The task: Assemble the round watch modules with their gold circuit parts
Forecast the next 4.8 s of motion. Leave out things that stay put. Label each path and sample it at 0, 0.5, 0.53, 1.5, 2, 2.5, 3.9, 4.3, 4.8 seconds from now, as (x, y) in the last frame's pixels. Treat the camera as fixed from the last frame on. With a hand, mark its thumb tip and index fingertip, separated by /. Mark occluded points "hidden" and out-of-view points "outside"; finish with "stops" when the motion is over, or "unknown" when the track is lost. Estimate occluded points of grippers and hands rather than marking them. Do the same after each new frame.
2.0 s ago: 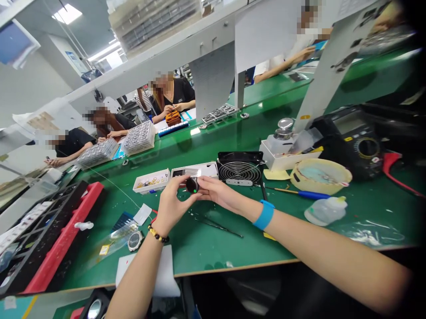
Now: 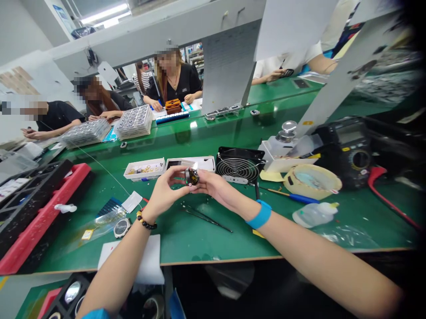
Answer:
round watch module with gold circuit: (194, 177) (195, 178) (195, 178) (196, 179) (203, 180) (198, 179) (194, 180) (198, 181) (200, 183)
right hand: (195, 170)/(189, 176) (196, 170)/(189, 177) (196, 170)/(190, 177) (198, 170)/(195, 178) (208, 179)/(204, 177) (208, 183)/(203, 176) (202, 182)/(199, 175) (206, 176)/(201, 175) (205, 177)/(202, 177)

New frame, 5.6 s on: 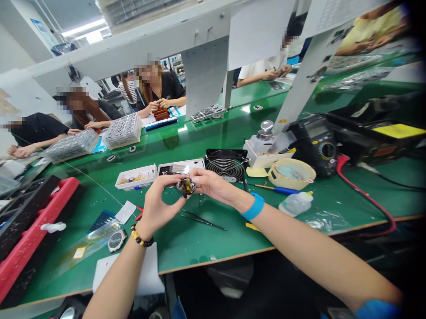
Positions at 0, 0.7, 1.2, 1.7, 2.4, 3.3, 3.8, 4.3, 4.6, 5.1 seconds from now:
round watch module with gold circuit: (188, 186) (188, 185) (188, 185) (188, 185) (186, 184) (188, 183) (191, 177) stops
right hand: (191, 180)/(191, 181) (191, 178)/(191, 180) (191, 178)/(191, 180) (191, 177)/(190, 180) (187, 182)/(185, 177) (188, 184)/(187, 180) (192, 176)/(192, 171) (191, 176)/(192, 172) (188, 177)/(189, 173) (192, 175)/(186, 168)

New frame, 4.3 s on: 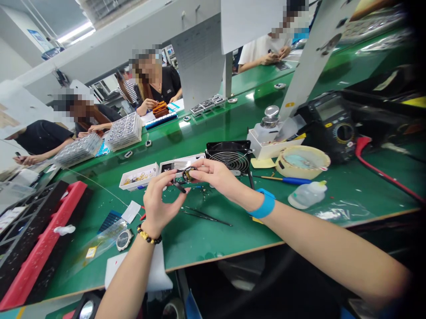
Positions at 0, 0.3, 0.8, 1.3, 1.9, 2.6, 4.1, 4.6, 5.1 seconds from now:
round watch module with gold circuit: (189, 175) (188, 176) (187, 176) (189, 175) (189, 179) (191, 179) (190, 184) (193, 184) (183, 177)
dark round watch case with green sticker: (179, 186) (183, 183) (180, 179) (165, 178) (168, 186) (172, 190) (169, 190) (170, 191) (163, 183)
left hand: (186, 189)/(177, 175) (186, 189)/(182, 174) (186, 187)/(176, 172) (172, 183)/(170, 170) (173, 178)/(176, 174) (188, 186)/(185, 191) (191, 184)/(187, 181) (191, 186)/(187, 184) (180, 175)/(176, 179)
right hand: (188, 173)/(190, 170) (187, 175)/(188, 170) (190, 172)/(184, 166) (191, 172)/(185, 166) (190, 175)/(183, 171) (189, 175)/(182, 170) (189, 180)/(182, 182) (189, 180)/(182, 182) (191, 169)/(184, 178)

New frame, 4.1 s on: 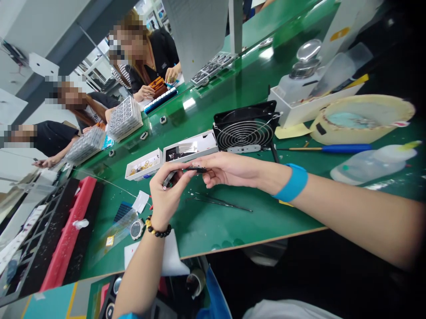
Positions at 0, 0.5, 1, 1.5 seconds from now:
round watch module with gold circuit: (194, 169) (199, 170) (186, 162) (187, 163)
dark round watch case with green sticker: (169, 180) (171, 181) (162, 172) (163, 172)
left hand: (195, 170)/(191, 166) (196, 173)/(191, 170) (180, 160)/(177, 165) (180, 161)/(178, 166)
right hand: (194, 164)/(185, 169) (193, 164)/(184, 168) (195, 150)/(187, 164) (193, 157)/(182, 166)

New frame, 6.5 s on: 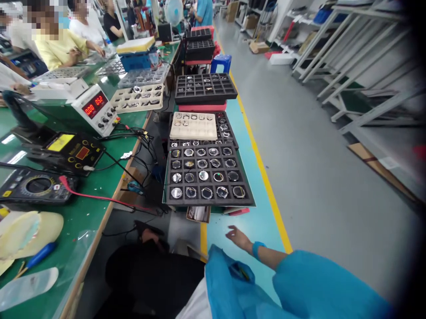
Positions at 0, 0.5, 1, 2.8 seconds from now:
red foam tray: (238, 211) (241, 207) (280, 184) hidden
right hand: (220, 228)/(220, 228) (241, 196)/(244, 195) (276, 174)/(282, 174) unknown

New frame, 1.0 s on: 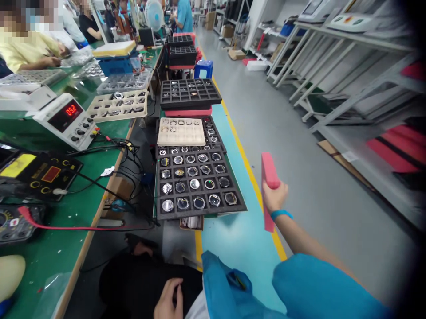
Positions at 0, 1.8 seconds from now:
left hand: (178, 284)/(183, 281) outside

